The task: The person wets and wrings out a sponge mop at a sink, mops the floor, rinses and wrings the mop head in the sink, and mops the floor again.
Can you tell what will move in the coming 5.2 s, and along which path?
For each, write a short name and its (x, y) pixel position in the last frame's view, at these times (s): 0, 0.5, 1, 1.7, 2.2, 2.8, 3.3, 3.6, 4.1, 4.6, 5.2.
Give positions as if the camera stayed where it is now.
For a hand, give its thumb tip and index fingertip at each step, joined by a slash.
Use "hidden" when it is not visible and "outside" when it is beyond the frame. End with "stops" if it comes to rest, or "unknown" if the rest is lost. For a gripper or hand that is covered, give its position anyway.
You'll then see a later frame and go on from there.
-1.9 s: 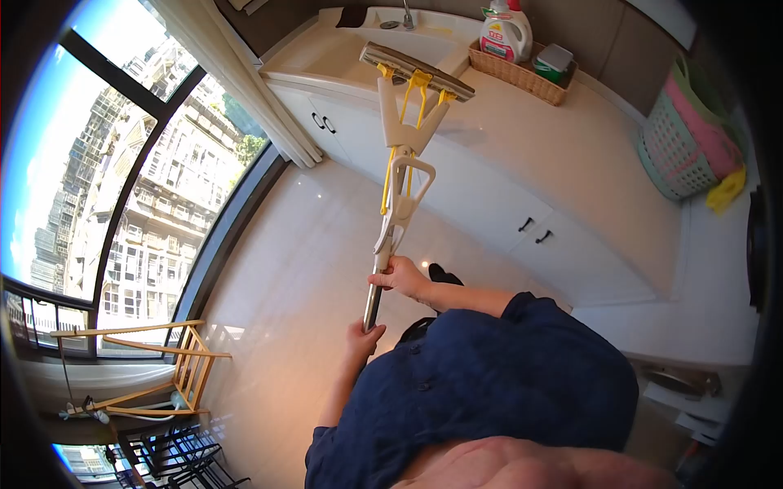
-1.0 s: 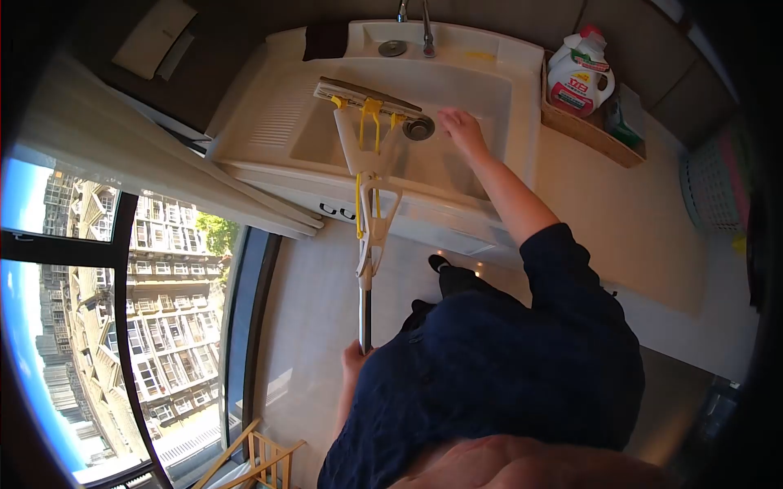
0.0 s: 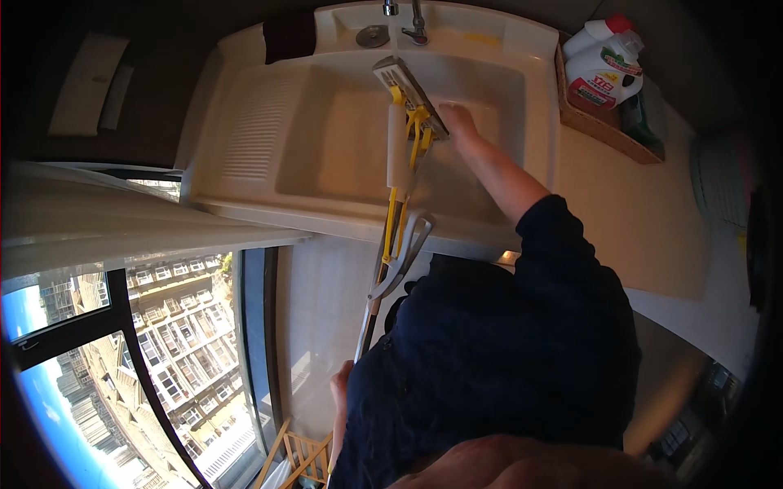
yellow and white sponge mop: (378, 287) (381, 272) (385, 275) (355, 280) (382, 273) (368, 270) (369, 271) (389, 263) (383, 266) (374, 261) (391, 276)
left hand: (357, 367)/(355, 370) (376, 353)/(369, 361) (372, 354)/(365, 359) (370, 353)/(359, 365) (358, 352)/(351, 359) (367, 350)/(361, 358) (368, 360)/(364, 366) (366, 351)/(362, 356) (359, 351)/(356, 355) (363, 350)/(361, 352) (385, 377)/(381, 377)
right hand: (442, 103)/(444, 105) (412, 122)/(399, 129) (417, 144)/(407, 151) (369, 127)/(362, 133) (433, 147)/(422, 155) (392, 123)/(383, 130) (405, 129)/(399, 131) (423, 121)/(421, 116) (392, 128)/(388, 125) (365, 123)/(359, 119) (433, 130)/(417, 137)

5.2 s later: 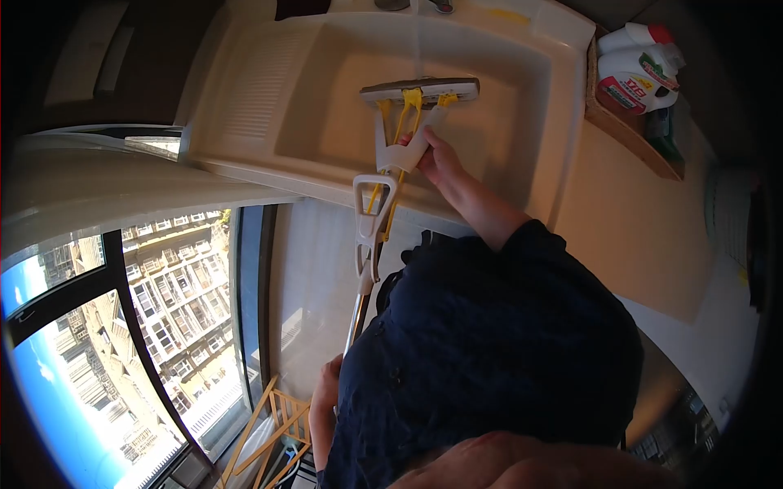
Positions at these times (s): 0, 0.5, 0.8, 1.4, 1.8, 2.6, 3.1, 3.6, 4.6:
yellow and white sponge mop: (367, 269) (370, 270) (371, 288) (368, 286) (381, 260) (382, 261) (367, 272) (329, 333) (324, 339)
left hand: (352, 362)/(349, 361) (363, 353)/(361, 358) (364, 348)/(364, 355) (353, 347)/(353, 358) (361, 356)/(357, 356) (357, 363)/(352, 369) (369, 357)/(362, 353) (317, 403)/(315, 404) (323, 399)/(323, 398)
right hand: (428, 127)/(412, 132) (377, 164)/(368, 167) (351, 256)/(324, 231) (367, 228)/(352, 184) (464, 30)/(459, 17) outside (368, 181)/(359, 176) (322, 241)/(296, 221) (298, 298)/(262, 268)

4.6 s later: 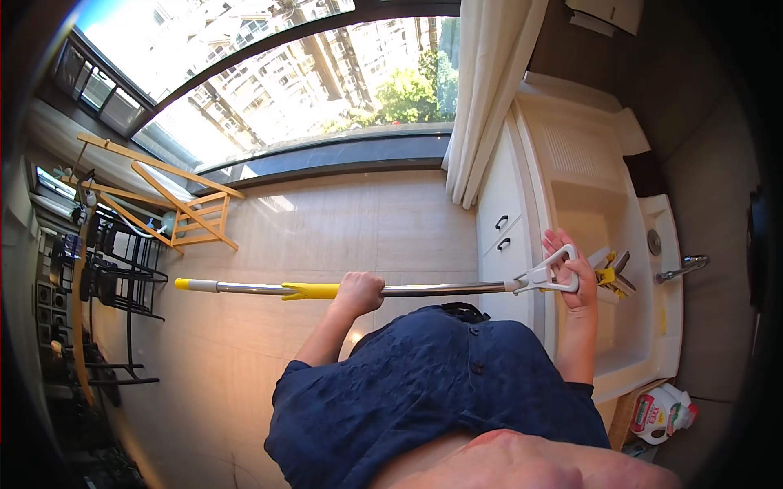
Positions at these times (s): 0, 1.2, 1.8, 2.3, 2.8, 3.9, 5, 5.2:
yellow and white sponge mop: (508, 286) (494, 289) (516, 283) (508, 282) (519, 279) (468, 275) (344, 287) (357, 278)
left hand: (376, 292)/(374, 291) (388, 301)/(383, 300) (393, 297)/(388, 296) (389, 292)/(389, 293) (402, 299)/(395, 298) (362, 322)/(344, 319) (157, 431)/(157, 445) (205, 427)/(203, 442)
right hand: (570, 265)/(564, 230) (514, 271)/(520, 231) (575, 263)/(566, 229) (524, 275)/(534, 231) (565, 261)/(565, 232) (471, 270)/(459, 269) (357, 283)/(359, 286) (361, 287)/(364, 294)

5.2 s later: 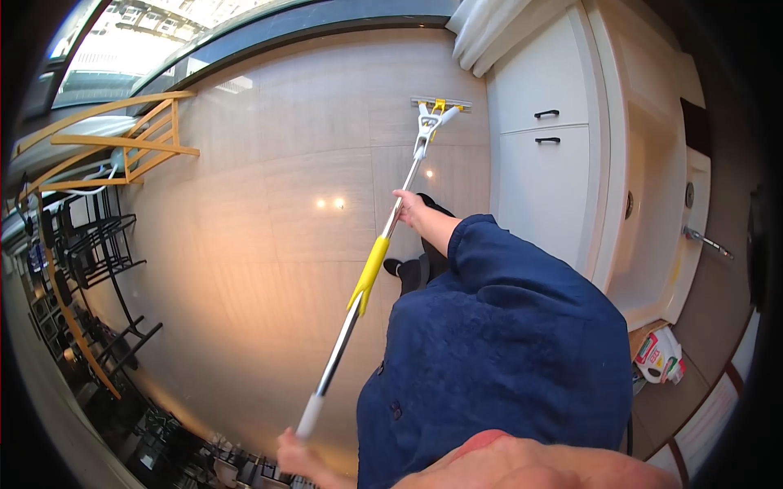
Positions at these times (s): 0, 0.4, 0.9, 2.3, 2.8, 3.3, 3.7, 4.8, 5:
yellow and white sponge mop: (404, 191) (421, 198) (456, 135) (417, 148) (386, 131) (391, 101) (392, 96) (391, 86) (390, 75)
white sheer curtain: (502, 24) (502, 24) (502, 24) (502, 24) (502, 24) outside outside (611, 29) (627, 46)
left hand: (288, 430)/(291, 442) (366, 371)/(359, 375) (456, 281)/(455, 292) (413, 331)/(398, 327) (353, 250)/(349, 260) (363, 206)/(346, 228) (368, 187)/(355, 207) (382, 147)/(376, 159) (384, 137)/(373, 145)
right hand: (395, 190)/(396, 195) (390, 272)/(401, 265) (448, 179)/(453, 177) (390, 227)/(398, 231) (451, 59)/(458, 46) outside outside (528, 37)/(518, 23) (541, 52)/(535, 56)

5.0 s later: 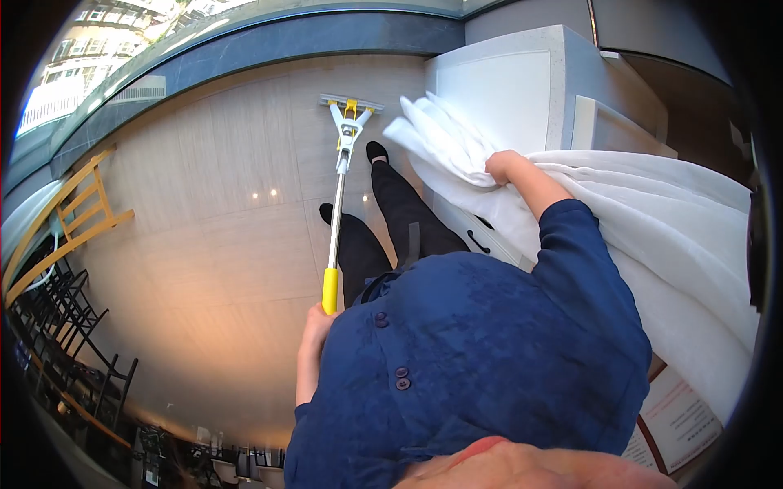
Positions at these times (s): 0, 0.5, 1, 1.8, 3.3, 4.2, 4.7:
yellow and white sponge mop: (338, 214) (320, 233) (281, 237) (250, 192) (218, 183) (141, 333) (199, 368)
white sheer curtain: (599, 202) (560, 223) (539, 330) (359, 251) stops
left hand: (344, 312)/(333, 309) (316, 305)/(309, 300) (234, 307)/(232, 296) (210, 202)/(211, 195) (87, 251)/(79, 246) (88, 418)/(79, 417) (111, 447)/(108, 436)
right hand: (503, 176)/(494, 174) (465, 217)/(458, 203) (399, 222)/(416, 224) (278, 170)/(265, 168) (231, 171)/(228, 173) (137, 302)/(140, 300) (247, 292)/(240, 291)

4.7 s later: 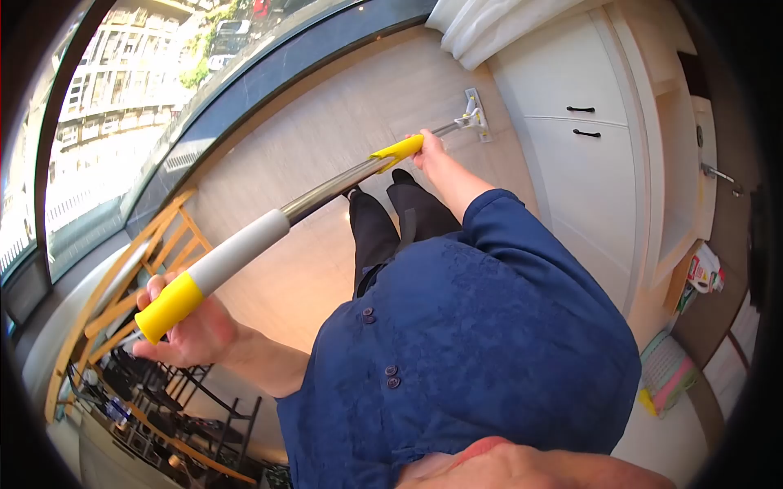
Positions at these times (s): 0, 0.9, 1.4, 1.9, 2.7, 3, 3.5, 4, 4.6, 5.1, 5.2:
yellow and white sponge mop: (398, 150) (384, 218) (388, 302) (389, 247) (380, 321) (326, 314) (285, 291) (268, 296) (255, 311) (334, 345) (324, 337)
left hand: (141, 350)/(142, 301) (345, 388)/(343, 383) (396, 449)/(404, 449) (433, 375)/(434, 373) (427, 406)/(431, 409) (389, 397)/(394, 400) (351, 389)/(357, 393) (348, 392)/(357, 395) (336, 384)/(345, 383) (367, 404)/(378, 405) (368, 402)/(378, 402)
right hand: (423, 129)/(414, 133) (377, 205)/(381, 204) (386, 338)/(393, 332) (407, 316)/(411, 306) (406, 379)/(410, 377) (344, 308)/(349, 310) (311, 299)/(318, 298) (304, 319)/(308, 312) (291, 323)/(295, 316) (369, 383)/(374, 382) (354, 369)/(359, 367)

